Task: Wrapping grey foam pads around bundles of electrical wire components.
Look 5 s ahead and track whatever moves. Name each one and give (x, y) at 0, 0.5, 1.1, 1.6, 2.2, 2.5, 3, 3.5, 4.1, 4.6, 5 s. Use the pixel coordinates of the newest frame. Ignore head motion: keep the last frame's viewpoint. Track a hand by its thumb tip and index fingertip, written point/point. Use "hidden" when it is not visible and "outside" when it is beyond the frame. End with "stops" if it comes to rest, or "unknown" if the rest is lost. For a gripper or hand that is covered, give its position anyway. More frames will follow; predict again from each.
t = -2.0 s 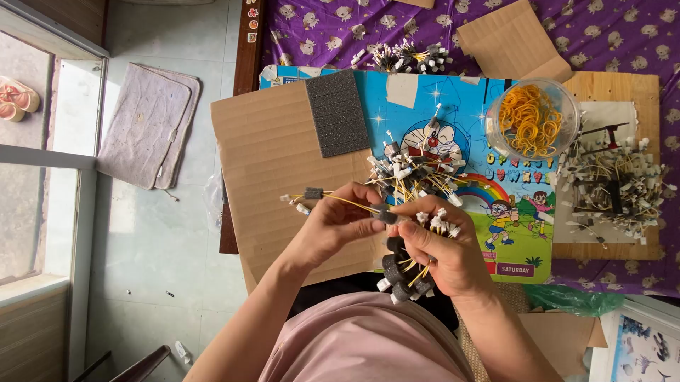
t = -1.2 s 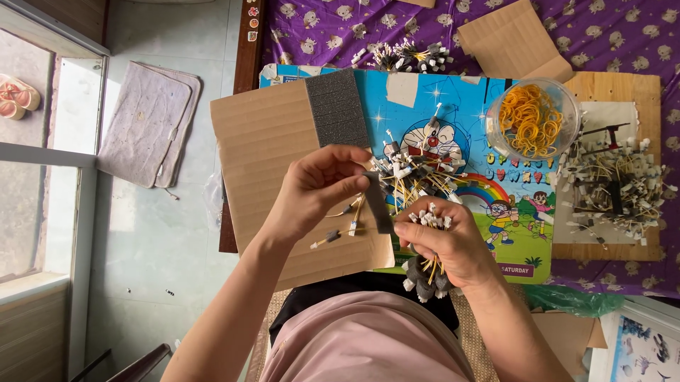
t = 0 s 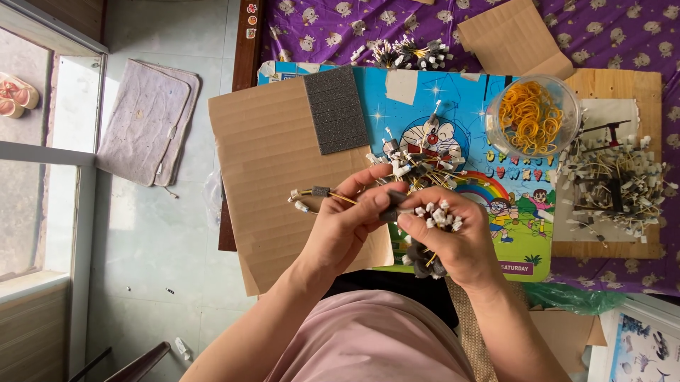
bundle of foam-wrapped yellow wires: (433, 239) (428, 236) (423, 252) (423, 246) (416, 227) (406, 239) (432, 230) (403, 241) (395, 251) (388, 249) (401, 245)
yellow wire with white connectors: (348, 199) (340, 195) (351, 211) (389, 198) hidden hidden hidden hidden hidden hidden hidden
yellow wire with white connectors: (324, 213) (324, 213) (324, 213) (324, 213) (324, 213) (324, 213) (330, 213) (348, 213) hidden hidden hidden
grey foam strip: (391, 206) (385, 202) (395, 205) (393, 242) hidden hidden hidden hidden hidden hidden hidden
grey foam strip: hidden hidden hidden hidden hidden hidden hidden hidden (347, 148) (330, 135) (295, 171)
left hand: (378, 197)/(385, 168) (372, 184)/(372, 159) (391, 224)/(393, 181) (390, 226)/(399, 214) (417, 253)/(412, 241) (408, 258)/(407, 263) (351, 216)/(349, 206) (356, 215)/(354, 208) (352, 150)/(352, 146) (322, 123)/(316, 107) (305, 164)/(294, 138)
right hand: (405, 220)/(406, 212) (402, 221)/(405, 210) (423, 198)/(412, 201) (452, 171)/(413, 172) (427, 176)/(409, 183) (416, 246)/(396, 178) (415, 201)/(407, 199) (379, 219)/(375, 209) (375, 232)/(369, 225) (374, 225)/(369, 219) (387, 220)/(382, 216)

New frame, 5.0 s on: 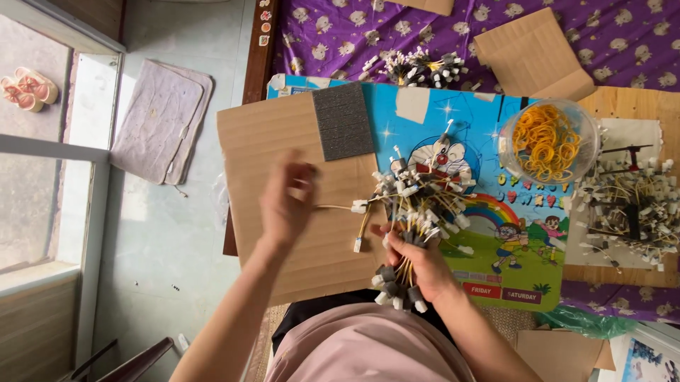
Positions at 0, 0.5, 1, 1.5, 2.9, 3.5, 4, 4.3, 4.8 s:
bundle of foam-wrapped yellow wires: (404, 263) (425, 264) (425, 265) (416, 257) (420, 261) (429, 255) (430, 271) (434, 271) (434, 261)
yellow wire with white connectors: hidden (401, 236) (399, 236) (386, 222) (366, 208) (356, 212) (338, 268) (353, 288) (358, 261)
grey foam strip: (300, 186) (363, 242) (391, 242) (376, 241) (388, 224) (395, 224) (385, 231) (376, 234) (388, 234)
left hand: (310, 178)/(300, 153) (367, 238)/(368, 229) (395, 249)/(385, 243) (384, 236)/(383, 238) (387, 226)/(378, 227) (382, 238)/(388, 217) (378, 221)/(388, 207) (352, 214)/(369, 200) (380, 235)/(383, 216)
right hand: (391, 237)/(386, 232) (409, 232)/(399, 232) (418, 221)/(405, 226) (401, 224)/(399, 219) (399, 239)/(399, 222) (415, 227)/(408, 212) (417, 246)/(408, 243) (410, 250)/(408, 245) (409, 236)/(410, 233)

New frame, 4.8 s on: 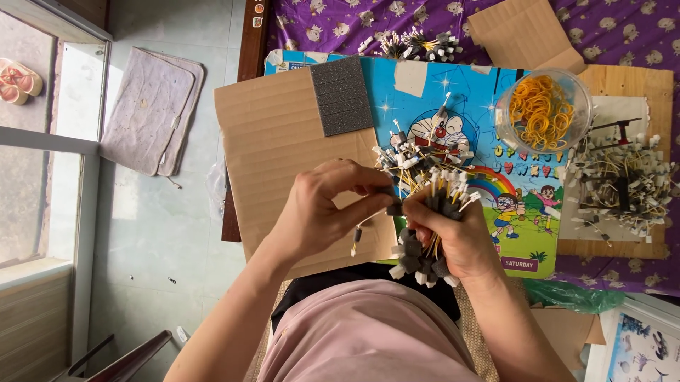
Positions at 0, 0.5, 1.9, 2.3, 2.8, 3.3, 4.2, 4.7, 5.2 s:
bundle of foam-wrapped yellow wires: (436, 231) (440, 222) (429, 233) (428, 228) (433, 224) (405, 232) (382, 239) stops
yellow wire with white connectors: (367, 218) (377, 176) (352, 197) (394, 211) hidden hidden hidden hidden hidden
yellow wire with white connectors: (323, 181) (323, 181) (323, 181) (323, 181) (338, 183) (355, 207) (345, 216) stops
grey foam strip: (391, 204) (405, 186) (385, 201) (401, 248) hidden hidden hidden hidden hidden
left hand: (384, 201)/(388, 183) (387, 214)/(391, 200) (388, 205)/(387, 190) (394, 233)/(385, 243) (339, 183)/(339, 177) (358, 213)/(357, 211) (372, 132)/(366, 119) (327, 116)/(320, 93) (370, 130)/(366, 114)
right hand: (411, 207)/(412, 205) (434, 188)/(436, 185) (410, 198)/(401, 197) (411, 201)/(404, 191) (423, 194)/(412, 191) (380, 215)/(377, 211) (366, 221)/(370, 190) stops

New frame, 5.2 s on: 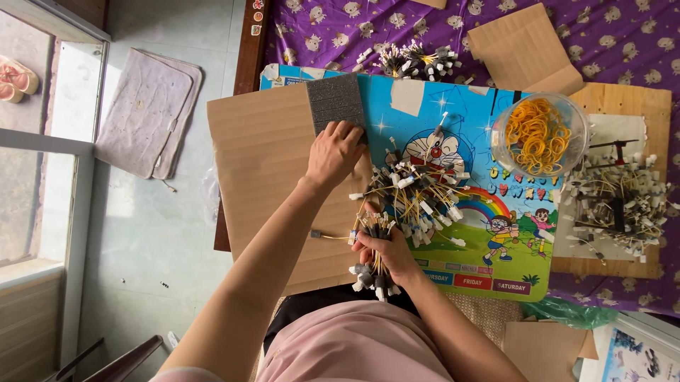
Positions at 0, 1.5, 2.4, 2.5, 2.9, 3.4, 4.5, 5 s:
bundle of foam-wrapped yellow wires: (374, 257) (389, 267) (416, 260) (412, 257) (416, 256) (409, 262) (422, 274) (424, 256)
yellow wire with white connectors: (334, 237) (322, 274) (352, 196) (332, 201) (344, 194) (335, 198) (319, 278) (353, 246)
grey foam strip: (344, 138) hidden (311, 214) (347, 232) (359, 251) (353, 255) (365, 230) (381, 227)
brown backing sheet with grey foam pads: (294, 185) (296, 199) stops
left hand: (364, 147)/(361, 131) (359, 207)/(370, 200) (315, 192)/(319, 200) (358, 216)/(353, 225) (375, 228)/(365, 242) (372, 223)/(366, 228) (324, 201)/(354, 205) (366, 250)/(372, 233)
right hand: (360, 235)/(366, 204) (371, 250)/(368, 240) (405, 221)/(395, 207) (401, 223)/(396, 212) (396, 231)/(397, 221) (384, 246)/(393, 239) (393, 253)/(396, 245) (403, 225)/(409, 225)

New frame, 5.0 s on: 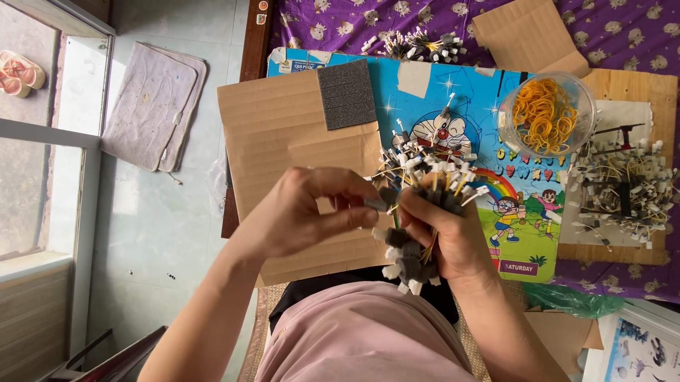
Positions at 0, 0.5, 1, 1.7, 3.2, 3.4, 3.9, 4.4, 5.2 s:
bundle of foam-wrapped yellow wires: (429, 228) (431, 226) (427, 230) (419, 226) (407, 222) (405, 224) (382, 238) (380, 234) (378, 232)
yellow wire with white connectors: (361, 207) (354, 153) (330, 198) (342, 161) hidden hidden hidden hidden hidden
yellow wire with white connectors: hidden hidden hidden hidden (346, 200) (352, 201) (355, 181) (362, 175) (353, 182)
grey foam strip: (387, 197) (396, 185) (382, 202) (381, 226) hidden hidden hidden hidden hidden
brown backing sheet with grey foam pads: (303, 170) (303, 170) (303, 170) (303, 170) (303, 170) (303, 170) (303, 170) (308, 166) (316, 150)
left hand: (372, 216)/(379, 201) (370, 224)/(389, 191) (377, 221)/(389, 173) (364, 198)/(367, 188) (330, 198)/(321, 196) (359, 204)/(346, 191) (352, 168)/(351, 176) (355, 144)/(329, 123) (342, 39)/(363, 47)
right hand: (408, 197)/(414, 198) (420, 194)/(421, 187) (406, 207)/(404, 193) (408, 191)/(396, 174) (393, 199)/(396, 183) (395, 199)/(396, 186) (362, 219)/(362, 215) (368, 215)/(365, 213) (366, 213)/(362, 214)

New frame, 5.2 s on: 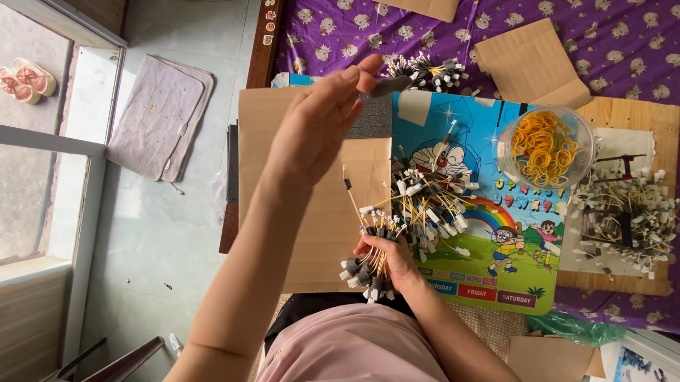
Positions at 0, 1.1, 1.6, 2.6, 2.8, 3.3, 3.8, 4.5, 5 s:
bundle of foam-wrapped yellow wires: (377, 255) (395, 255) (407, 247) (408, 238) (412, 239) (412, 246) (409, 251) (403, 263) (434, 249)
yellow wire with white connectors: (354, 204) (339, 184) (348, 172) (352, 205) (340, 177) (324, 199) (321, 226) (381, 248) hidden
grey foam strip: (390, 86) (364, 223) (365, 213) (373, 215) (376, 206) (371, 210) (367, 225) (379, 299) hidden
left hand: (345, 78)/(365, 85) (362, 227)/(362, 169) (355, 230)/(350, 209) (357, 236)/(363, 221) (360, 240)/(368, 229) (363, 238)/(377, 192) (371, 240)/(379, 209) (381, 281)/(362, 278) (396, 202)/(389, 198)
right hand: (366, 236)/(361, 236) (385, 230)/(373, 216) (402, 218)/(395, 205) (393, 212)/(393, 221) (403, 206)/(397, 209) (394, 221)/(391, 216) (396, 216)/(385, 215) (385, 233)/(376, 216) (422, 230)/(426, 224)

